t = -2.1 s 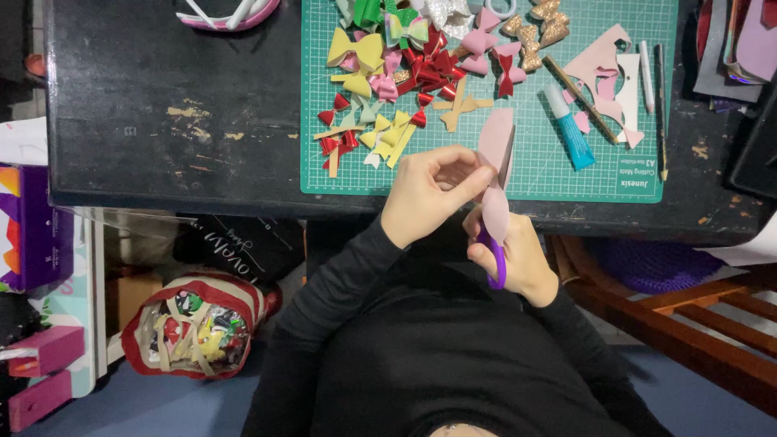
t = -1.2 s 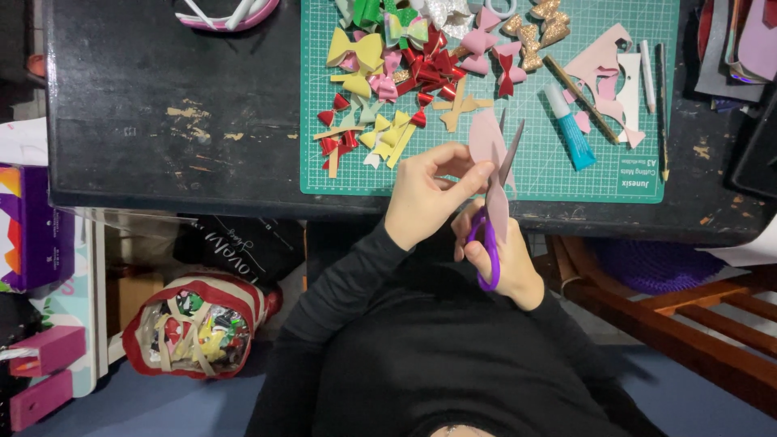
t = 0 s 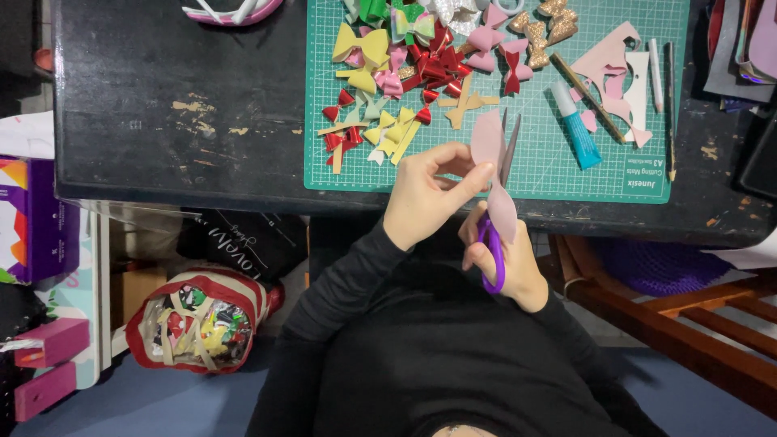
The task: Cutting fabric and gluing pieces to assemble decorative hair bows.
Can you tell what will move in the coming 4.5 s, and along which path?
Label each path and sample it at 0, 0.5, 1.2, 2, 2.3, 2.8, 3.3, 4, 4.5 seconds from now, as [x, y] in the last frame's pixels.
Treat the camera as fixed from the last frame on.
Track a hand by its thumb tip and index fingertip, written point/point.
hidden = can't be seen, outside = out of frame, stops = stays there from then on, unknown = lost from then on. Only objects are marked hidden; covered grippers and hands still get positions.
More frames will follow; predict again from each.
purple-handled scissors: [497, 206] [496, 204] [499, 205] [499, 219] [499, 219] [502, 223] [503, 227] stops
pink bow-shaped fabric cutout: [494, 180] [493, 183] [488, 189] [483, 205] [481, 206] [480, 211] [478, 214] [475, 224] [475, 224]
left hand: [486, 170]/[487, 167] [491, 171]/[489, 170] [487, 172]/[488, 161] [488, 185]/[484, 181] [484, 178]/[483, 176] [486, 188]/[482, 187] [482, 185]/[483, 181] [484, 196]/[484, 195] [485, 199]/[484, 197]
right hand: [474, 251]/[473, 240] [474, 249]/[469, 227] [473, 250]/[474, 246] [478, 264]/[484, 255] [478, 271]/[482, 254] [484, 272]/[489, 249] [482, 278]/[496, 259] [491, 279]/[498, 262] [489, 282]/[499, 264]

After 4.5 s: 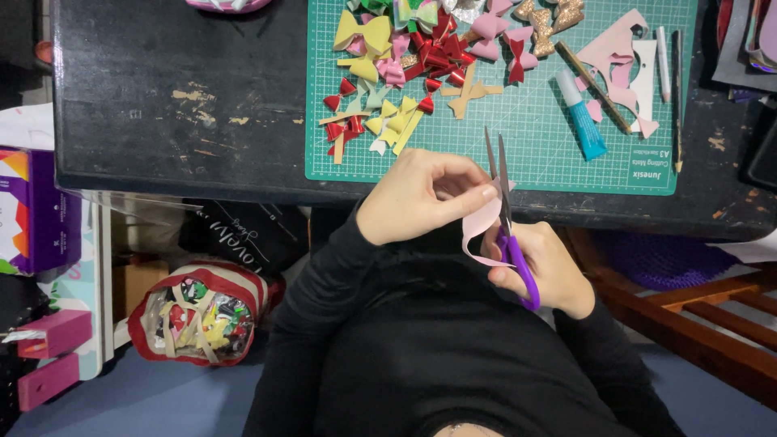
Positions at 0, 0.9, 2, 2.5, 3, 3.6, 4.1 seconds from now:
purple-handled scissors: [507, 226] [501, 225] [551, 149] [620, 64] outside [730, 11] [722, 78]
pink bow-shaped fabric cutout: [477, 221] [490, 225] [486, 182] hidden hidden hidden hidden
pink fabric remnant: [608, 50] [608, 50] [608, 50] [608, 50] [608, 50] [645, 27] [589, 121]
white scalloped fabric scrap: [645, 81] [645, 81] [645, 81] [645, 81] [645, 81] [666, 72] hidden
left hand: [487, 195]/[487, 193] [493, 196]/[489, 196] [476, 205]/[476, 200] [466, 193]/[476, 182] [463, 194]/[472, 183] [463, 188]/[475, 176] [501, 187]/[496, 135]
right hand: [491, 280]/[502, 261] [473, 272]/[471, 248] [493, 182]/[525, 173] unknown

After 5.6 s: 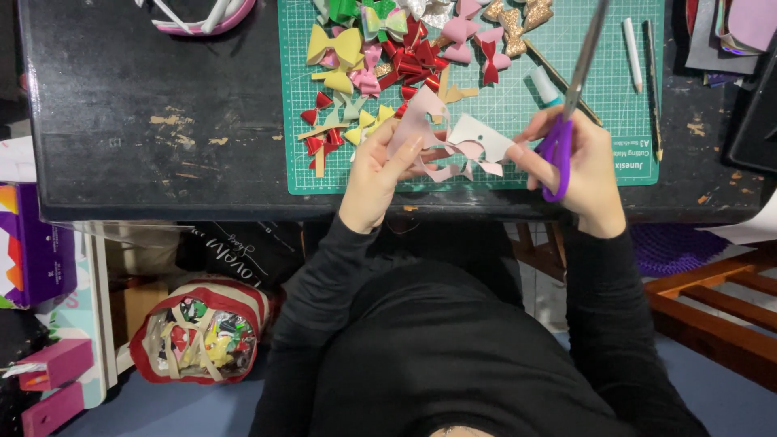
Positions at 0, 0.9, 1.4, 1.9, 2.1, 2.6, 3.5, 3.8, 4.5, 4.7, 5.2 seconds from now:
purple-handled scissors: [567, 115] [657, 128] [751, 45] [548, 163] [554, 158] [552, 191] [475, 221] stops
pink fabric remnant: [420, 131] [422, 124] [458, 163] [455, 153] [451, 150] stops
white scalloped fabric scrap: [482, 138] [542, 187] [649, 83] stops
left hand: [415, 140]/[426, 119] [414, 136]/[426, 120] [449, 177]/[461, 173] [462, 174]/[463, 158] [463, 174]/[461, 158] [463, 172]/[468, 165] [459, 173]/[458, 166] stops
right hand: [510, 151]/[527, 134] [615, 170]/[624, 157] [692, 70]/[717, 63] [486, 190]/[516, 183] [486, 177]/[519, 173] [502, 212]/[525, 200] [450, 257]/[462, 246] [449, 251]/[463, 244] stops

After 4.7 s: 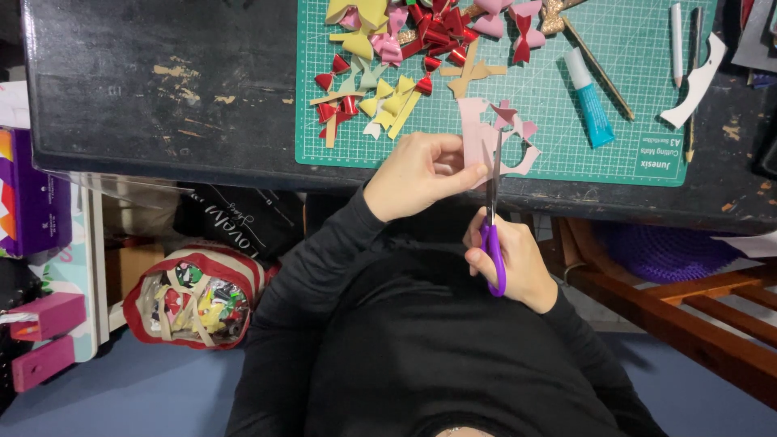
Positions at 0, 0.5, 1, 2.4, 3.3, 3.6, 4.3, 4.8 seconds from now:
purple-handled scissors: [492, 215] [492, 215] [492, 215] [495, 212] [496, 209] [496, 208] [497, 204] [501, 200]
pink fabric remnant: [477, 138] [476, 139] [476, 142] [480, 148] [484, 158] [484, 158] [486, 155] [490, 154]
left hand: [481, 172]/[481, 163] [482, 171]/[481, 164] [481, 153]/[484, 141] [486, 161]/[486, 147] [489, 151]/[488, 145] [490, 151]/[486, 146] [492, 150]/[489, 146] [495, 148]/[491, 145]
right hand: [461, 249]/[476, 244] [463, 248]/[475, 243] [461, 249]/[477, 247] [461, 248]/[480, 247] [461, 241]/[482, 240] [461, 240]/[482, 241] [464, 236]/[483, 236] [469, 230]/[486, 230]

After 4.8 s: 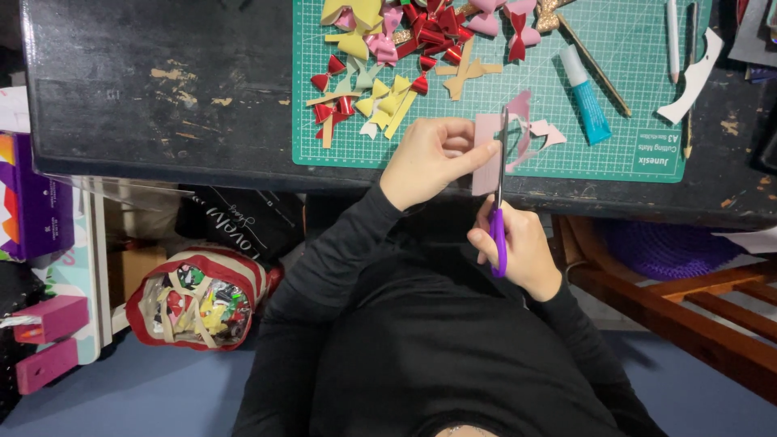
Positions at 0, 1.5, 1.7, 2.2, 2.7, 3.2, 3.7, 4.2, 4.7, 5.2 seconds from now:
purple-handled scissors: [499, 199] [518, 161] [494, 220] [578, 170] [570, 157] [570, 157] [520, 232] [499, 210] stops
pink fabric remnant: [487, 154] [453, 120] [453, 122] [480, 142] [500, 141] [503, 140] [505, 129] stops
ragged pink fabric offcut: [524, 129] [496, 118] [471, 190] [416, 225] stops
left hand: [492, 148]/[488, 145] [451, 108]/[461, 96] [449, 108]/[458, 98] [473, 134]/[476, 123] [485, 169]/[482, 159] [486, 170]/[484, 165] [490, 158]/[485, 157] [494, 161]/[489, 160] stops
right hand: [468, 230]/[485, 230] [526, 174]/[530, 166] [485, 235]/[496, 223] [504, 201]/[540, 188] [504, 170]/[544, 166] [513, 173]/[543, 168] [492, 260]/[499, 245] [466, 246]/[479, 233] [468, 240]/[480, 231] [467, 240]/[481, 233]

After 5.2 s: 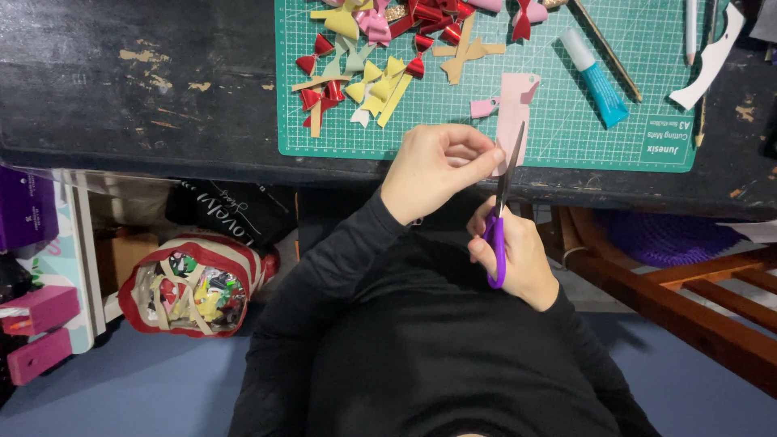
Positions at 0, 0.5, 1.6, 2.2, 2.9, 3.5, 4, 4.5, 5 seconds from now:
pink fabric remnant: [512, 121] [511, 121] [509, 125] [508, 127] [505, 139] [505, 136] [504, 139] [505, 154] [505, 154]
left hand: [498, 157]/[493, 152] [499, 155]/[494, 152] [498, 151]/[492, 148] [500, 151]/[493, 149] [498, 142]/[491, 140] stops

